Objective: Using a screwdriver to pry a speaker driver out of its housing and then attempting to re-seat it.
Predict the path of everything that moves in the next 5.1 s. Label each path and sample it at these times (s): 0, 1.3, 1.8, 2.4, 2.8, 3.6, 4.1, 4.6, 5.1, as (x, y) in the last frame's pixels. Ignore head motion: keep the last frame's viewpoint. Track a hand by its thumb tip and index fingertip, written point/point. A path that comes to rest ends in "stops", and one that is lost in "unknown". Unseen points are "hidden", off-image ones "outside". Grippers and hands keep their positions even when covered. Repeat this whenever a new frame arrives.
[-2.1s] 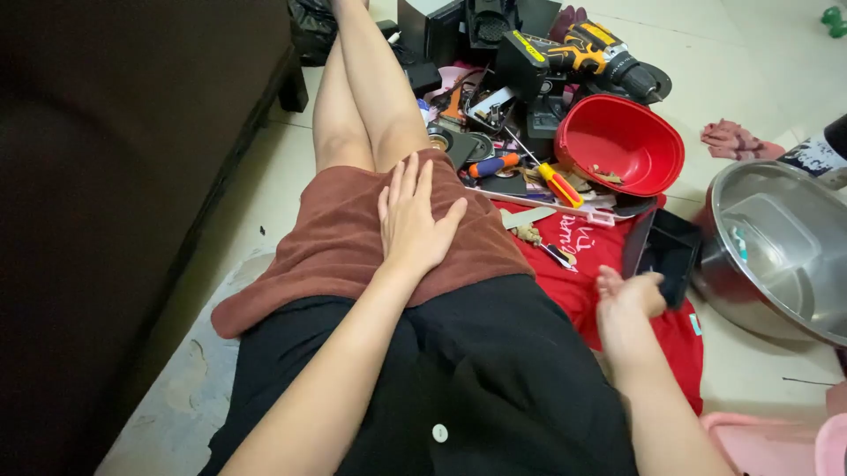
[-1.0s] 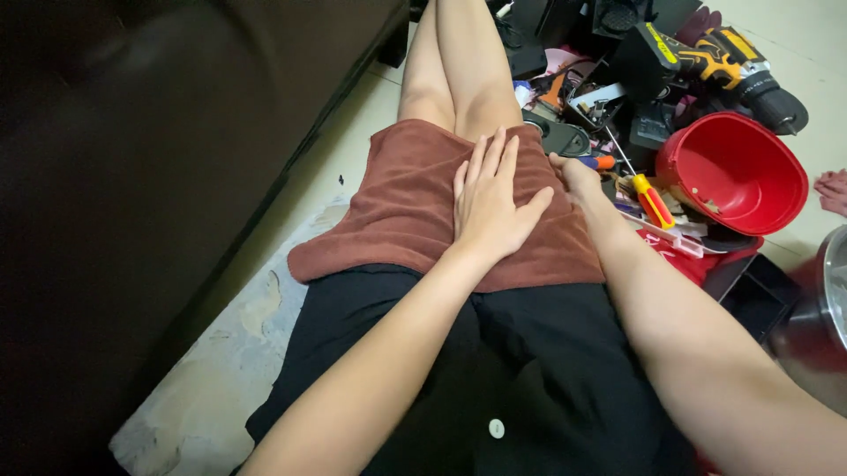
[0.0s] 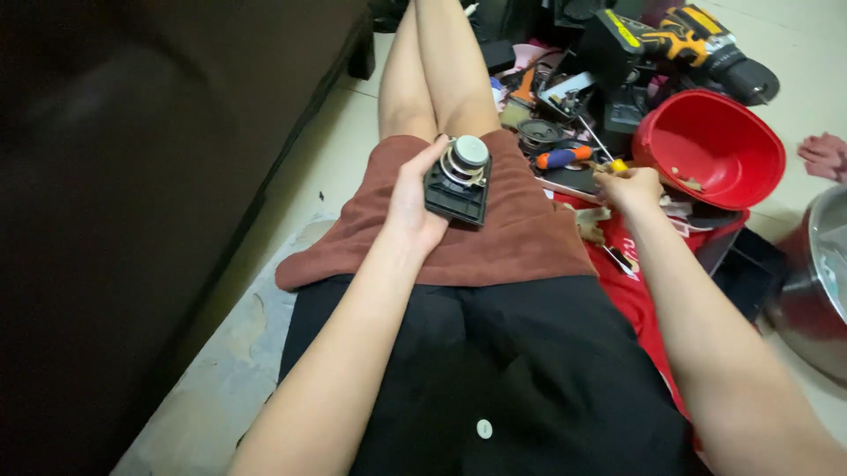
gray faceplate with round hole: (572, 180) (618, 109) (589, 123) stops
brown towel: (443, 231) (443, 231) (443, 231) (452, 237) (452, 240) (454, 239) (452, 239) (486, 236) (486, 236)
left hand: (440, 137)/(456, 140) (438, 141)/(459, 144) (430, 135)/(447, 139) (415, 133)/(447, 137) (416, 136)/(446, 139) (420, 141)/(454, 145) (419, 140)/(452, 145) (416, 139)/(450, 143) (430, 138)/(446, 140)
right hand: (600, 180)/(608, 181) (638, 135)/(631, 139) (537, 151)/(565, 130) (517, 231)/(517, 189) (560, 300)/(552, 228) (611, 294)/(593, 271) (611, 292)/(609, 281) (631, 246)/(639, 280) (615, 180)/(630, 160)

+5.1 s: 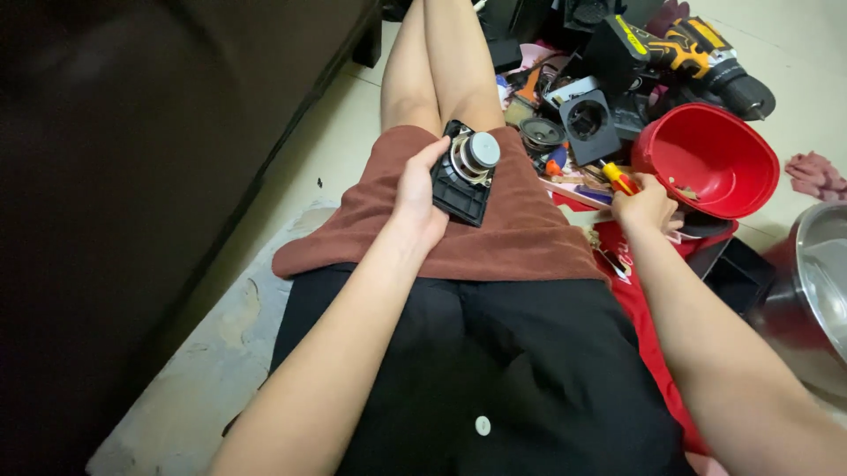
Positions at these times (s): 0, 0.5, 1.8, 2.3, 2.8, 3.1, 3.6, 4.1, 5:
speaker driver on black panel: (464, 173) (473, 173) (461, 159) (471, 164) (456, 162) (446, 195) stops
yellow and red screwdriver: (615, 176) (626, 191) (492, 200) (531, 205) (638, 197) (604, 164) (606, 155) (591, 167) (590, 165)
left hand: (442, 136)/(457, 139) (448, 145)/(457, 143) (510, 183)/(527, 137) (483, 184)/(470, 127) (466, 161)/(456, 116) (470, 212)/(453, 155) (462, 212)/(463, 160) (457, 217)/(461, 159) (456, 218)/(462, 160)
right hand: (615, 192)/(630, 174) (632, 208)/(647, 198) (489, 200)/(499, 167) (500, 196)/(525, 158) (605, 175)/(621, 168) (567, 143)/(562, 135) (565, 149)/(519, 186) (545, 161)/(503, 196) (542, 161)/(508, 199)

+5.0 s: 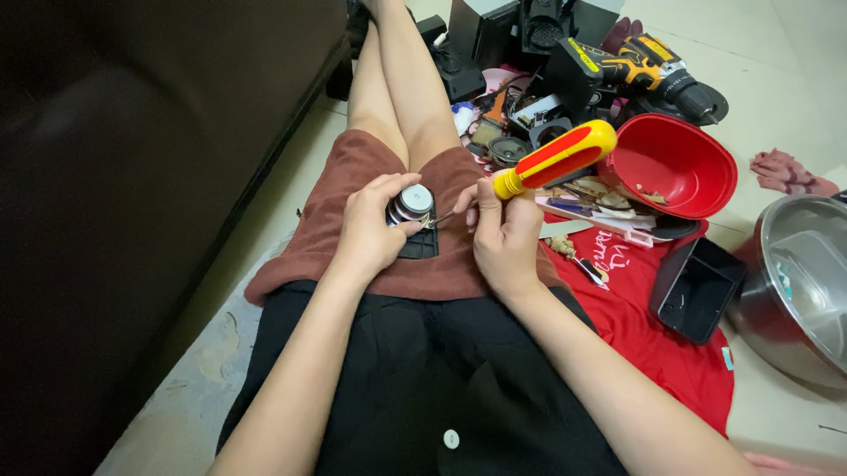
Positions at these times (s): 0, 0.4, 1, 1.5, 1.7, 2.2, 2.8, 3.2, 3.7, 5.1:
speaker driver on black panel: (416, 216) (415, 217) (414, 220) (413, 218) (414, 216) (409, 208) (413, 202) (433, 206) (380, 126) (335, 126)
yellow and red screwdriver: (529, 172) (526, 173) (519, 164) (515, 156) (532, 163) (544, 193) (552, 200) (547, 225) (472, 237) (439, 230)
left hand: (423, 232)/(422, 178) (421, 233)/(420, 178) (419, 235)/(422, 181) (426, 221)/(422, 185) (427, 208)/(421, 184) (433, 208)/(378, 179) (433, 206)/(372, 176) (441, 218)/(406, 175) (391, 155)/(371, 92) (343, 169)/(363, 95)
right hand: (483, 173)/(458, 211) (481, 175)/(457, 212) (477, 170)/(455, 205) (475, 167)/(464, 193) (480, 158)/(477, 184) (566, 158)/(566, 182) (565, 170)/(564, 195) (565, 198)/(560, 223) (475, 221)/(447, 232) (428, 226)/(423, 205)

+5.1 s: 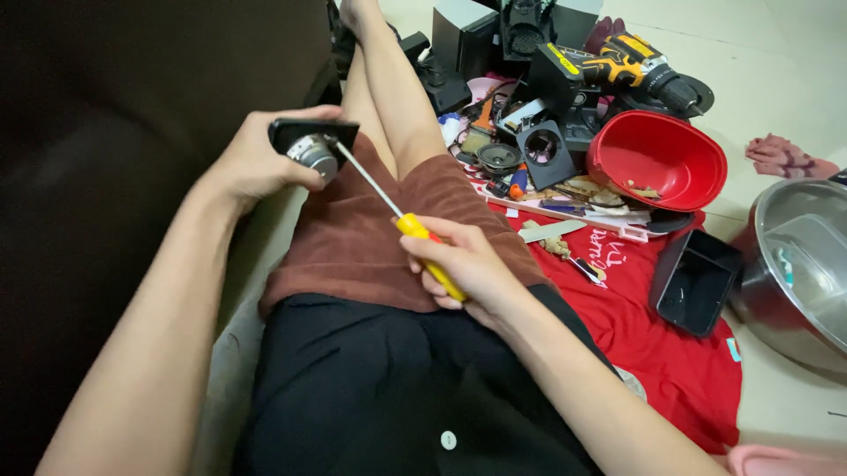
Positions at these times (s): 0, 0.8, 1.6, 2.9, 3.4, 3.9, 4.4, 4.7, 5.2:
speaker driver on black panel: (314, 148) (338, 169) (347, 173) (342, 174) (349, 173) (346, 171) stops
yellow and red screwdriver: (420, 239) (438, 243) (453, 244) (449, 235) (454, 241) (448, 240) stops
left hand: (324, 189)/(339, 116) (340, 208)/(342, 182) (351, 215)/(364, 187) (341, 218)/(340, 190) (345, 216)/(341, 189) (348, 218)/(341, 189) (350, 218)/(340, 185) (355, 215)/(333, 177) (348, 218)/(335, 182)
right hand: (407, 237)/(403, 216) (424, 237)/(417, 213) (453, 236)/(419, 214) (443, 253)/(441, 218) (444, 267)/(450, 235) (447, 260)/(454, 228) (457, 264)/(462, 231) (456, 258)/(459, 231) (457, 272)/(458, 230)

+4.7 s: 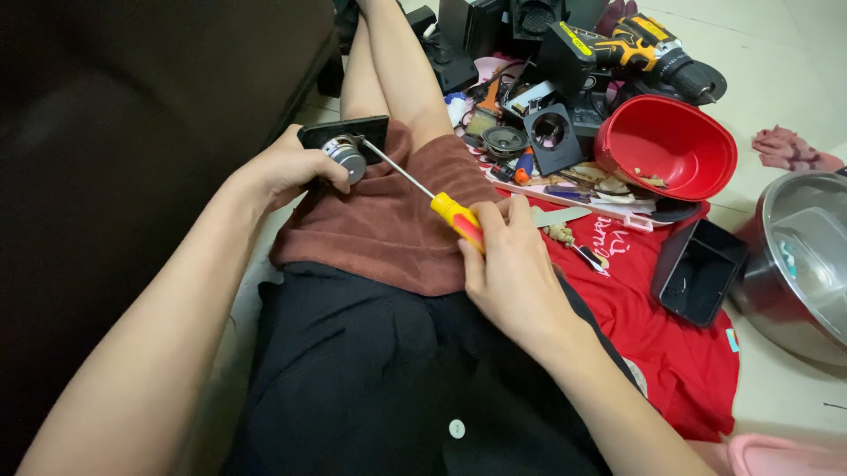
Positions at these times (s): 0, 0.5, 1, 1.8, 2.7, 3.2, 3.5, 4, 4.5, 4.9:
yellow and red screwdriver: (455, 217) (457, 222) (454, 229) (458, 229) (466, 225) (472, 226) (474, 225) (466, 236) (456, 246) (463, 226)
left hand: (360, 197)/(337, 155) (353, 199)/(340, 161) (360, 200)/(344, 163) (360, 200)/(345, 174) (361, 199)/(349, 172) stops
right hand: (465, 244)/(469, 216) (465, 259)/(468, 215) (454, 260)/(467, 226) (460, 267)/(470, 223) (471, 256)/(483, 211) (473, 255)/(487, 227) (475, 252)/(488, 222) (465, 268)/(475, 230) (445, 276)/(462, 239) (455, 248)/(465, 218)

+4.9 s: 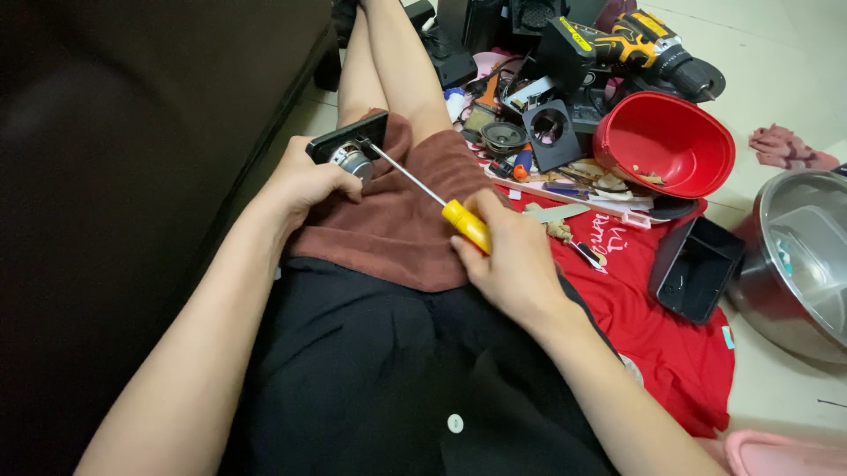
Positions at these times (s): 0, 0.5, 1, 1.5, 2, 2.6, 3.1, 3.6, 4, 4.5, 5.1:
speaker driver on black panel: (348, 147) (348, 146) (352, 150) (349, 153) (352, 148) (351, 150) (349, 149) (345, 152) (345, 156) (325, 145) (322, 147)
yellow and red screwdriver: (464, 222) (471, 215) (518, 237) (484, 213) (471, 250) (425, 284) (427, 288) (427, 288) (427, 288) (427, 288) (424, 277)
left hand: (363, 198)/(354, 169) (363, 199)/(352, 169) (365, 198)/(358, 167) (362, 200)/(363, 169) (352, 194)/(359, 168) (360, 203)/(359, 173) (359, 201)/(354, 172) (358, 204)/(351, 173) (357, 209)/(349, 179) (360, 184)/(340, 147) (335, 185)/(318, 169)
right hand: (455, 244)/(466, 214) (474, 233)/(475, 205) (412, 200)/(425, 172) (367, 155)/(372, 157) (382, 113)/(386, 128) (403, 161)/(403, 167) (561, 155)/(559, 165) (611, 216)/(608, 211) (640, 209)/(643, 203) (429, 251)/(441, 257) (417, 303)/(436, 263)

